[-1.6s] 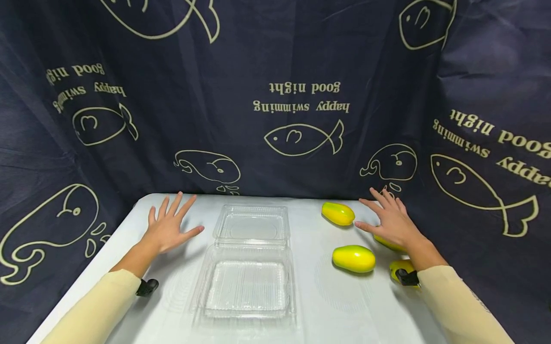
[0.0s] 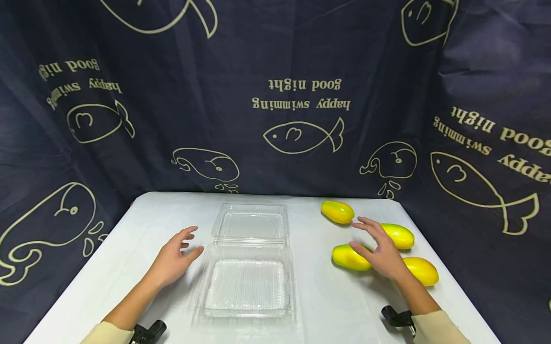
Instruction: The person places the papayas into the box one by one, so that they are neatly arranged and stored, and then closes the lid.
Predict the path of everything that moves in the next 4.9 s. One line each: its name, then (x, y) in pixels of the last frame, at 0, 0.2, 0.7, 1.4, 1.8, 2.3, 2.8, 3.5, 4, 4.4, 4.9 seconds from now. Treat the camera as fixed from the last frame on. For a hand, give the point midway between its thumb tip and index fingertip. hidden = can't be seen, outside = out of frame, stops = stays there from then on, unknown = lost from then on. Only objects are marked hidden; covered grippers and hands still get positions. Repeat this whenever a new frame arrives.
left hand: (199, 238) (200, 247) (202, 258) (203, 266) (201, 266) (199, 272) stops
right hand: (353, 235) (353, 237) (351, 242) (351, 246) (353, 247) (353, 249) (353, 250) (354, 252) stops

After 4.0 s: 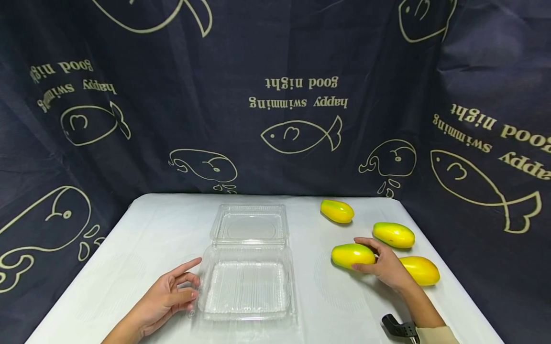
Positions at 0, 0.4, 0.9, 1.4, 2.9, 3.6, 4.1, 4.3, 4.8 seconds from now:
yellow-green papaya: (353, 256) (351, 257) (350, 258) (349, 258) (333, 256) (326, 254) (319, 254) (315, 254) (308, 255)
right hand: (355, 253) (354, 253) (353, 255) (352, 255) (339, 257) (331, 256) (324, 255) (321, 255) (314, 256)

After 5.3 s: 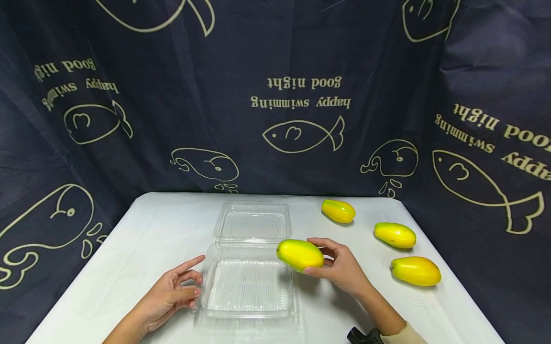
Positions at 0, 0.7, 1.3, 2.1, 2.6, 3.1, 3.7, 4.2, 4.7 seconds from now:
yellow-green papaya: (300, 255) (291, 256) (282, 256) (273, 256) (266, 259) (258, 260) (251, 259) (246, 260) (243, 259)
right hand: (307, 257) (298, 257) (289, 257) (279, 257) (273, 260) (264, 262) (257, 260) (251, 261) (248, 262)

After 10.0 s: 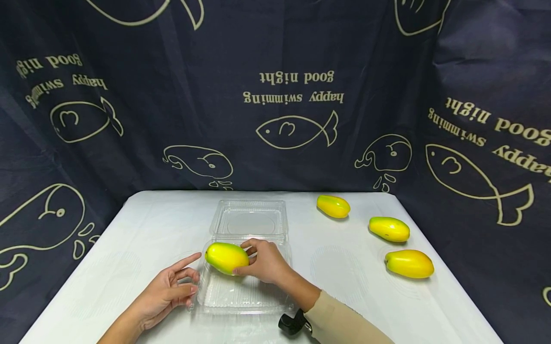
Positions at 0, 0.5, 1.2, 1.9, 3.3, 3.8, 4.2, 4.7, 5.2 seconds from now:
right hand: (236, 263) (236, 262) (236, 263) (236, 264) (241, 259) (243, 259) (246, 259) (253, 258) (263, 257)

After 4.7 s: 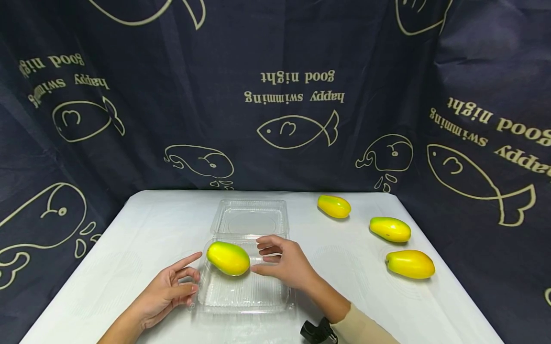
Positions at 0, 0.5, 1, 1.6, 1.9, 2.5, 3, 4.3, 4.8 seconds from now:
right hand: (253, 257) (263, 257) (279, 255) (304, 254) (315, 253) (340, 255) (356, 256) (403, 259) (413, 258)

